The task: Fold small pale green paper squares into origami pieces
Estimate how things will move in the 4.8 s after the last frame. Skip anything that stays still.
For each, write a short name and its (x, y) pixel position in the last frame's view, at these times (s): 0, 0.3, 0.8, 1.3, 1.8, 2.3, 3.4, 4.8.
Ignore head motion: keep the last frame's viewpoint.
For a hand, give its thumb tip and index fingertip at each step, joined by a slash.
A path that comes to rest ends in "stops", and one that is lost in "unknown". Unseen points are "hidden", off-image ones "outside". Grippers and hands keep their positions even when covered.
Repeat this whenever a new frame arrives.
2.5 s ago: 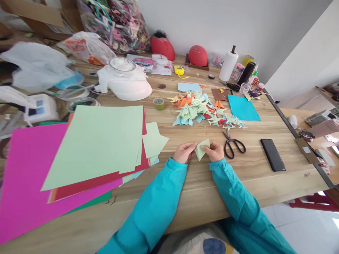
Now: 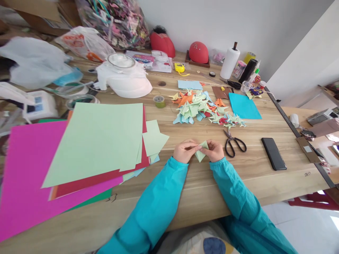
pale green folded origami paper: (201, 152) (199, 155) (198, 158) (196, 161) (197, 159) (197, 156) (199, 147) (199, 144)
left hand: (203, 148)/(202, 146) (203, 148)/(202, 148) (203, 148)/(201, 150) (201, 145)/(196, 154) (202, 146)/(199, 152) (198, 142)/(200, 145) (198, 144)/(196, 140) (198, 144)/(196, 140)
right hand: (199, 150)/(202, 146) (196, 154)/(200, 147) (194, 158)/(199, 149) (193, 159)/(197, 152) (194, 158)/(197, 149) (195, 156)/(198, 148) (207, 141)/(203, 141) (202, 144)/(201, 144)

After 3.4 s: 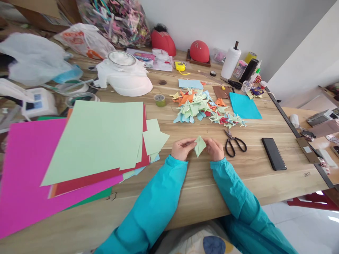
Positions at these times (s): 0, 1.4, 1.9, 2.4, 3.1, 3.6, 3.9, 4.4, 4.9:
pale green folded origami paper: (200, 146) (199, 144) (199, 149) (201, 151) (201, 154) (198, 153) stops
left hand: (198, 144)/(196, 139) (199, 143)/(196, 139) (203, 147)/(201, 141) (200, 147)/(202, 141) (193, 140)/(194, 139) (204, 148)/(200, 148) (201, 144)/(200, 148) (200, 143)/(200, 145) (195, 138)/(198, 142)
right hand: (207, 140)/(203, 140) (202, 143)/(201, 144) (201, 146)/(202, 147) (202, 149)/(204, 149) (203, 151)/(206, 152) (198, 150)/(202, 152) (198, 150)/(203, 152) (197, 150)/(200, 152) (196, 152)/(200, 153)

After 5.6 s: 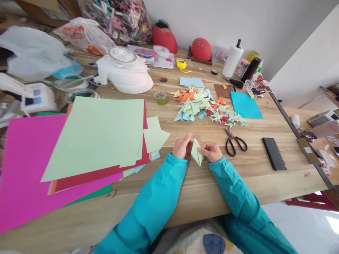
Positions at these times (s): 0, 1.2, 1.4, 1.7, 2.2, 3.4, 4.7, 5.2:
pale green folded origami paper: (197, 152) (200, 144) (201, 147) (200, 144) (201, 149) (206, 147) (206, 141) (205, 141)
left hand: (192, 134)/(198, 145) (198, 142)/(199, 136) (199, 145)/(200, 141) (201, 144)/(199, 132) (202, 143)/(200, 136) (208, 147)/(206, 154) stops
right hand: (197, 149)/(201, 152) (204, 143)/(204, 139) (206, 142)/(203, 142) (203, 143)/(204, 140) (202, 143)/(202, 145) (202, 143)/(204, 143) (203, 143)/(206, 148) (203, 141)/(208, 147)

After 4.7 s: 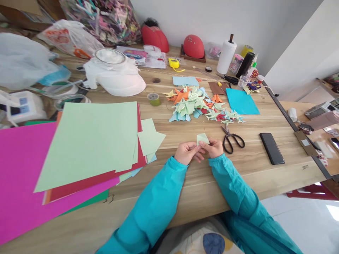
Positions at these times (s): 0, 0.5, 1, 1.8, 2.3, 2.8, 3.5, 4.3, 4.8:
pale green folded origami paper: (202, 140) (202, 140) (200, 142) (204, 139) (207, 142) (207, 148) (203, 137) (202, 138) (195, 136)
left hand: (203, 146)/(203, 150) (205, 146)/(203, 151) (205, 148)/(203, 152) (206, 148)/(205, 151) (208, 151)/(204, 156) (209, 155)/(206, 159) (203, 145)/(202, 151) (199, 142)/(201, 142) (193, 138)/(190, 135)
right hand: (199, 142)/(203, 147) (200, 140)/(206, 145) (200, 141)/(205, 148) (207, 135)/(205, 146) (199, 143)/(204, 147) (203, 139)/(204, 146) (201, 141)/(203, 143) (207, 136)/(205, 139) (205, 137)/(203, 134)

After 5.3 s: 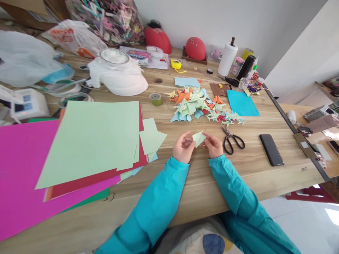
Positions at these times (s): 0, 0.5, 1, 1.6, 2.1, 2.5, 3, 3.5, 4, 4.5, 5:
pale green folded origami paper: (199, 139) (200, 145) (198, 144) (197, 146) (197, 147) (198, 143) stops
left hand: (196, 141)/(191, 132) (198, 142)/(198, 140) (198, 142)/(196, 138) (197, 142)/(196, 139) (198, 142)/(196, 139) (197, 141)/(195, 137) (204, 148)/(201, 139) (201, 144)/(199, 139) (197, 141)/(197, 137) (198, 142)/(198, 137) (203, 146)/(200, 137)
right hand: (204, 139)/(203, 134) (200, 144)/(200, 141) (204, 141)/(203, 137) (203, 140)/(200, 139) (202, 141)/(200, 140) (200, 144)/(201, 136) (204, 142)/(203, 138) stops

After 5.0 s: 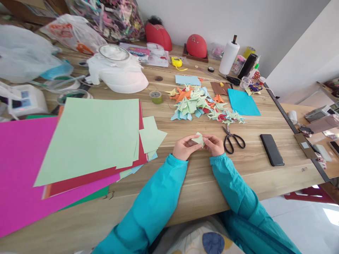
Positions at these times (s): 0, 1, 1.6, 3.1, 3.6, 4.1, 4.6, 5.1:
pale green folded origami paper: (199, 140) (200, 142) (200, 142) (200, 144) (198, 150) (198, 148) (202, 145) (200, 148)
left hand: (203, 145)/(200, 136) (202, 143)/(200, 138) (199, 141)/(199, 138) (199, 140)/(199, 140) (202, 143)/(201, 141) (193, 135)/(198, 138) (202, 144)/(201, 138) (200, 142)/(200, 140)
right hand: (204, 139)/(203, 137) (203, 139)/(203, 140) (200, 145)/(202, 136) (200, 141)/(200, 140) (198, 148)/(197, 147) (199, 147)/(199, 144) (201, 144)/(201, 142) (198, 146)/(199, 144)

